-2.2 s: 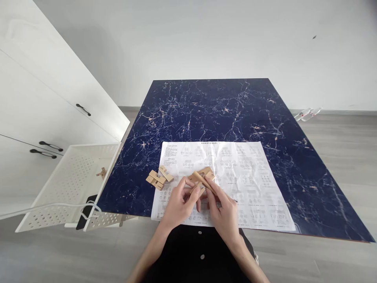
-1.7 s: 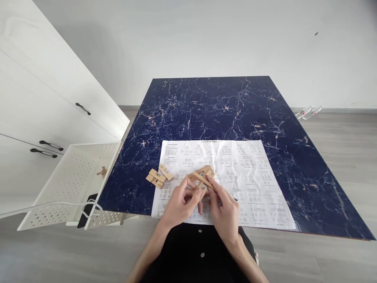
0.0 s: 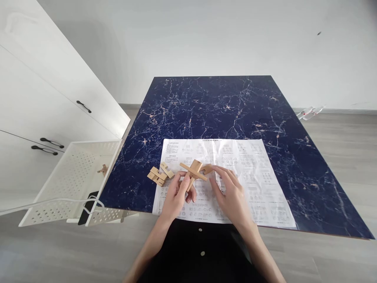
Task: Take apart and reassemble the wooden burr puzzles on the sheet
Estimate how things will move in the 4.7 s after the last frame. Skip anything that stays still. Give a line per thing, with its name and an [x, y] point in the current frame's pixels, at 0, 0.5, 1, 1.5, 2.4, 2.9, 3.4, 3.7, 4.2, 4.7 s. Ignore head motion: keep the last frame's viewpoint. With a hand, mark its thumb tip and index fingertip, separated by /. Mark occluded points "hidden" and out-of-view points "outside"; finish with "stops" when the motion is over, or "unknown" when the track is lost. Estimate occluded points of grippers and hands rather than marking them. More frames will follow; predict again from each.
flat wooden puzzle piece with side notch: [194, 169] [192, 168] [193, 167] [198, 168] [205, 173] [208, 177] [204, 185] [206, 177] [202, 178] [208, 183]
flat slotted wooden puzzle crosspiece: [193, 171] [191, 172] [192, 171] [195, 172] [201, 175] [202, 175] [210, 181] [200, 181] [197, 184] [201, 187]
flat slotted wooden puzzle piece: [207, 168] [209, 180] [216, 180] [208, 186] [211, 190] [208, 188] [207, 187] [193, 180] [189, 175] [196, 182]
left hand: [191, 176]/[194, 183] [188, 175]/[191, 182] [188, 175]/[192, 182] [193, 178]/[195, 183] [198, 181]/[201, 184] [199, 182]/[201, 185] [204, 185]/[207, 188] [189, 176]/[190, 182] [184, 174]/[184, 184] [191, 177]/[193, 181]
right hand: [212, 179]/[208, 169] [206, 178]/[209, 179] [221, 179]/[221, 181] [219, 194]/[212, 194] [226, 197]/[209, 195] [224, 191]/[207, 189] [221, 187]/[208, 186] [214, 186]/[217, 168] [204, 187]/[202, 182] [207, 189]/[204, 196]

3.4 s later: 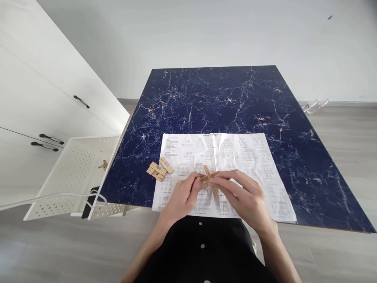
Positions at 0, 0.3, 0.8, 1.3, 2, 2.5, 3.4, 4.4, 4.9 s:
flat wooden puzzle piece with side notch: [203, 180] [205, 172] [202, 173] [208, 178] [224, 159] [266, 147] stops
flat slotted wooden puzzle crosspiece: [209, 176] [199, 175] [196, 179] [200, 182] [227, 166] [266, 139] stops
flat slotted wooden puzzle piece: [206, 182] [192, 175] [187, 170] [195, 177] [216, 164] [276, 144] stops
notched wooden block marked 1: [154, 173] [154, 173] [154, 173] [154, 173] [154, 173] [154, 173] [157, 175] [163, 177] [166, 178]
notched wooden block marked 3: [167, 165] [167, 165] [167, 165] [167, 165] [167, 165] [167, 165] [167, 165] [181, 165] [175, 167]
notched wooden block marked 2: [158, 168] [158, 168] [158, 168] [158, 168] [158, 168] [158, 168] [159, 169] [176, 170] [171, 172]
left hand: [203, 180]/[206, 183] [188, 170]/[189, 177] [183, 169]/[184, 178] [190, 172]/[193, 176] [190, 173]/[194, 173] [196, 177]/[198, 175] [174, 174]/[158, 155] [184, 174]/[177, 155] [179, 175]/[171, 159]
right hand: [221, 182]/[208, 181] [214, 181]/[217, 163] [204, 182]/[201, 177] [207, 184]/[203, 191] [225, 175]/[221, 178] [266, 151]/[263, 153] [226, 177]/[223, 180] stops

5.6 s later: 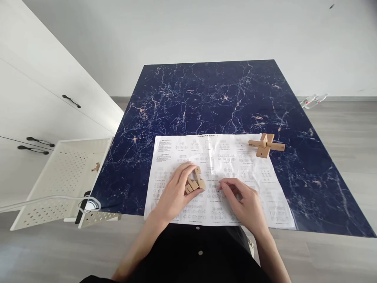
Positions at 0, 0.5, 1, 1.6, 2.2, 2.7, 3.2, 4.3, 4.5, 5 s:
notched wooden block marked 1: [188, 188] [183, 183] [179, 182] [184, 196] [184, 197] [185, 201] [185, 201] [178, 190] stops
notched wooden block marked 3: [199, 178] [199, 179] [203, 178] [183, 189] [183, 192] [185, 191] [184, 191] [175, 180] stops
notched wooden block marked 2: [193, 183] [181, 178] [181, 178] [181, 178] [181, 178] [181, 178] [181, 178] [186, 188] [189, 187] [194, 185]
left hand: [202, 191]/[199, 166] [190, 192]/[183, 170] [186, 192]/[178, 170] [192, 202]/[185, 177] [191, 204]/[186, 178] [193, 209]/[189, 182] [192, 213]/[187, 185] [186, 197]/[175, 173] stops
right hand: [223, 185]/[219, 186] [206, 191]/[205, 183] [204, 190]/[204, 182] [193, 193]/[183, 183] [192, 197]/[188, 189] [193, 193]/[191, 188] [191, 193]/[190, 191] [196, 191]/[193, 186] [197, 189]/[195, 182] [203, 187]/[204, 184]

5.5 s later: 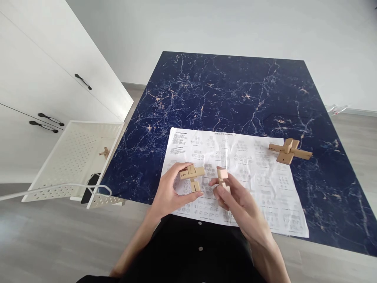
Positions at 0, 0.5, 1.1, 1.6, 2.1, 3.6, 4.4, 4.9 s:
notched wooden block marked 1: [195, 183] [197, 185] [201, 191] [204, 196] [201, 198] [276, 170] stops
notched wooden block marked 3: [192, 172] [194, 174] [198, 180] [197, 184] [195, 184] [285, 169] stops
notched wooden block marked 2: [223, 178] [212, 185] [211, 188] [206, 187] [201, 189] [278, 162] stops
left hand: [203, 192]/[193, 166] [205, 194]/[196, 167] [207, 201]/[201, 172] [208, 202]/[206, 177] [208, 207]/[205, 176] [204, 193]/[206, 175] [202, 183]/[204, 176] [201, 183]/[204, 176]
right hand: [221, 185]/[214, 172] [215, 191]/[211, 185] [213, 195]/[211, 187] [211, 194]/[205, 186] [211, 192]/[208, 178] [250, 174]/[249, 185] [220, 186]/[216, 190] [220, 185]/[216, 190]

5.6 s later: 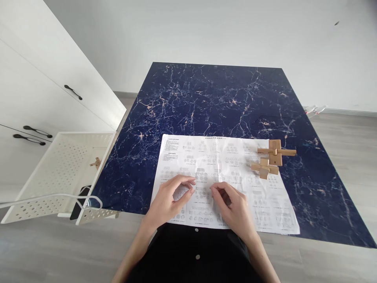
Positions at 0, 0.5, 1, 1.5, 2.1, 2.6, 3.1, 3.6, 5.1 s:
flat wooden puzzle piece with side notch: [276, 158] [276, 158] [276, 158] [276, 158] [276, 158] [276, 158] [275, 155] [212, 193] [205, 193]
flat slotted wooden puzzle crosspiece: [275, 150] [275, 150] [275, 150] [275, 150] [275, 150] [275, 150] [275, 149] [220, 179] [198, 194]
flat slotted wooden puzzle piece: [287, 152] [287, 152] [287, 152] [287, 152] [287, 152] [287, 152] [286, 150] [206, 178] [192, 191]
left hand: [195, 189]/[197, 182] [195, 190]/[197, 183] [194, 191]/[197, 183] [194, 190]/[197, 183] [195, 190]/[197, 183] [194, 190]/[198, 184] [193, 191]/[197, 184] [200, 212]/[191, 169] [206, 214]/[199, 172]
right hand: [213, 189]/[210, 196] [213, 190]/[211, 196] [214, 190]/[210, 195] [214, 190]/[210, 196] [212, 189]/[210, 195] [280, 167]/[278, 169] [277, 159]/[277, 170] [228, 196]/[225, 198] [211, 197]/[209, 191]

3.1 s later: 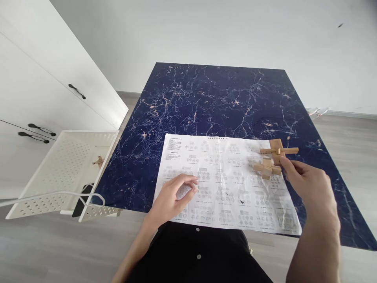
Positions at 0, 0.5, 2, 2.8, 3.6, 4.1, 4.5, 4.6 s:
flat wooden puzzle piece with side notch: [277, 156] [215, 192] [207, 191] [205, 190] [214, 190] [206, 182] [216, 175] [215, 173]
flat slotted wooden puzzle crosspiece: [278, 149] [223, 178] [201, 193] [211, 193] [212, 189] [215, 182] [221, 178] [222, 176]
flat slotted wooden puzzle piece: [289, 150] [209, 177] [195, 190] [215, 192] [216, 190] [217, 206] [216, 218] [210, 211]
left hand: [196, 189]/[199, 183] [203, 210]/[194, 168] [208, 213]/[202, 170] [220, 216]/[217, 172] [221, 217]/[223, 189] [211, 205]/[216, 203] [211, 214]/[217, 213] [207, 209]/[213, 207]
right hand: [280, 159]/[279, 170] [231, 195]/[228, 197] [214, 196]/[211, 190] [219, 187]/[218, 205] [219, 186]/[220, 210] [225, 182]/[221, 204] [230, 181]/[226, 202] [232, 179]/[228, 200]

